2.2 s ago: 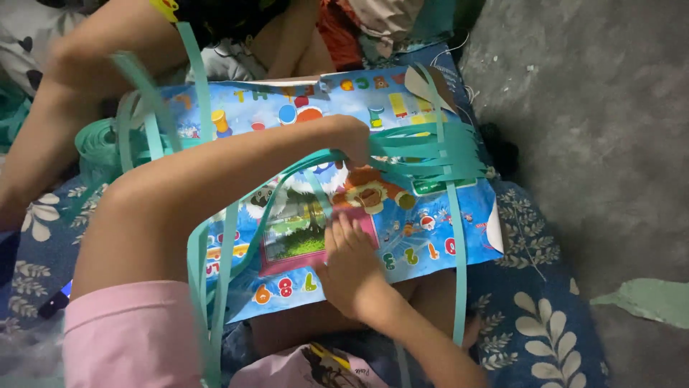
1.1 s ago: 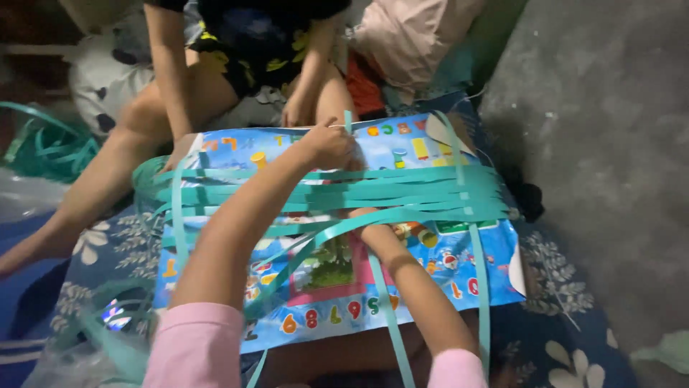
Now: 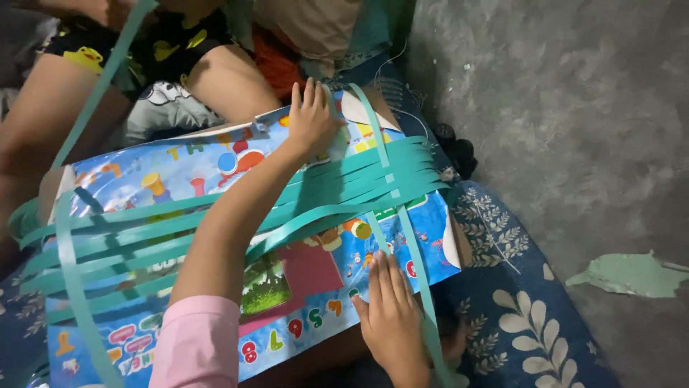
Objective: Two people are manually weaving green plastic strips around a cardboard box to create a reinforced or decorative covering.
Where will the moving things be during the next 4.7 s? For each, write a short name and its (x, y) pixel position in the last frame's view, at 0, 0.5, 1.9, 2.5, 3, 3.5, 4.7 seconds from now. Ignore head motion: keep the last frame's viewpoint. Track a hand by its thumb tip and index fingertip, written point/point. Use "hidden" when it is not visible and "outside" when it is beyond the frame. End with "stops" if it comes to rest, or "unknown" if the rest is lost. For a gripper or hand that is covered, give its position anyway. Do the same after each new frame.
green plastic cross strip: (377, 232) (414, 216) (407, 233) (396, 244) stops
long green plastic strip: (291, 228) (291, 228) (290, 234) (277, 252) (249, 260) (239, 273) (239, 273)
left hand: (345, 119)/(326, 87) (345, 110)/(336, 89) (367, 195)/(370, 159) (292, 299)/(305, 258) (146, 384)/(168, 313) (128, 348)/(145, 316) unknown
right hand: (351, 296)/(373, 257) (396, 264)/(425, 231) (391, 275)/(414, 244) (310, 288)/(325, 249) (282, 295)/(287, 255) (285, 295)/(290, 256) (275, 300)/(279, 262)

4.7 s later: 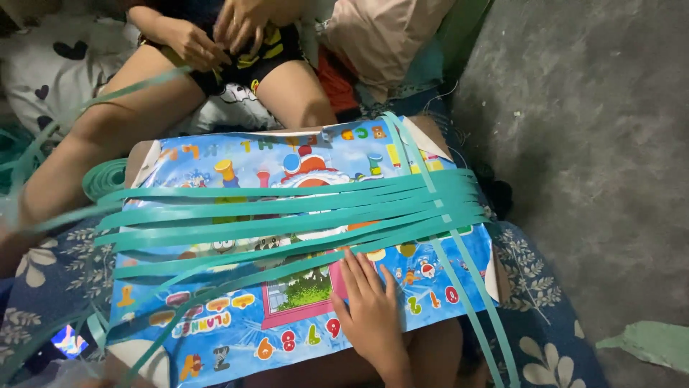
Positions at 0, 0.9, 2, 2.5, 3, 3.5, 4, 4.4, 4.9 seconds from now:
right hand: (330, 294)/(339, 259) (327, 297)/(335, 260) (331, 299)/(338, 265) (426, 204)/(414, 195) (427, 183)/(420, 171) (435, 184)/(413, 185) (408, 350)/(415, 308) (407, 369)/(425, 325) outside/(432, 381)

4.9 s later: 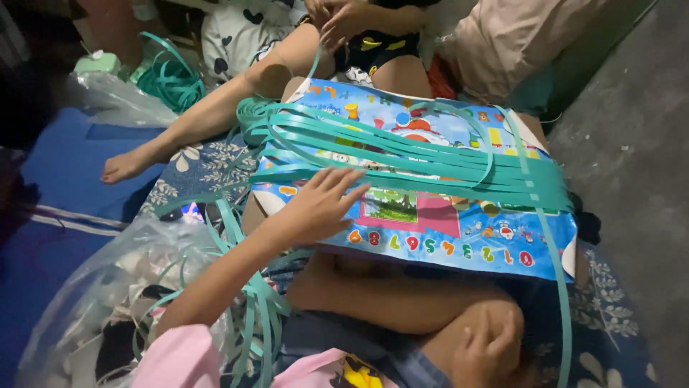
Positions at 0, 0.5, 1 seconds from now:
long green plastic strip: (382, 183) (466, 272) (415, 234)
left hand: (353, 222)/(369, 188) (461, 290)/(449, 284) (368, 253)/(380, 234)
right hand: (468, 331)/(487, 310) (435, 329)/(451, 308) (470, 326)/(487, 317)

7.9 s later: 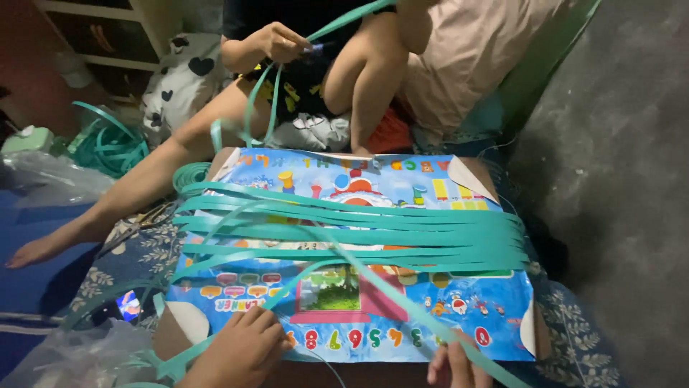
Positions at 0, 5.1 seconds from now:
green plastic cross strip: (398, 299) (504, 378)
long green plastic strip: (312, 269) (352, 278)
left hand: (290, 345)/(280, 344) (474, 371)/(466, 356)
right hand: (450, 345)/(442, 337) outside

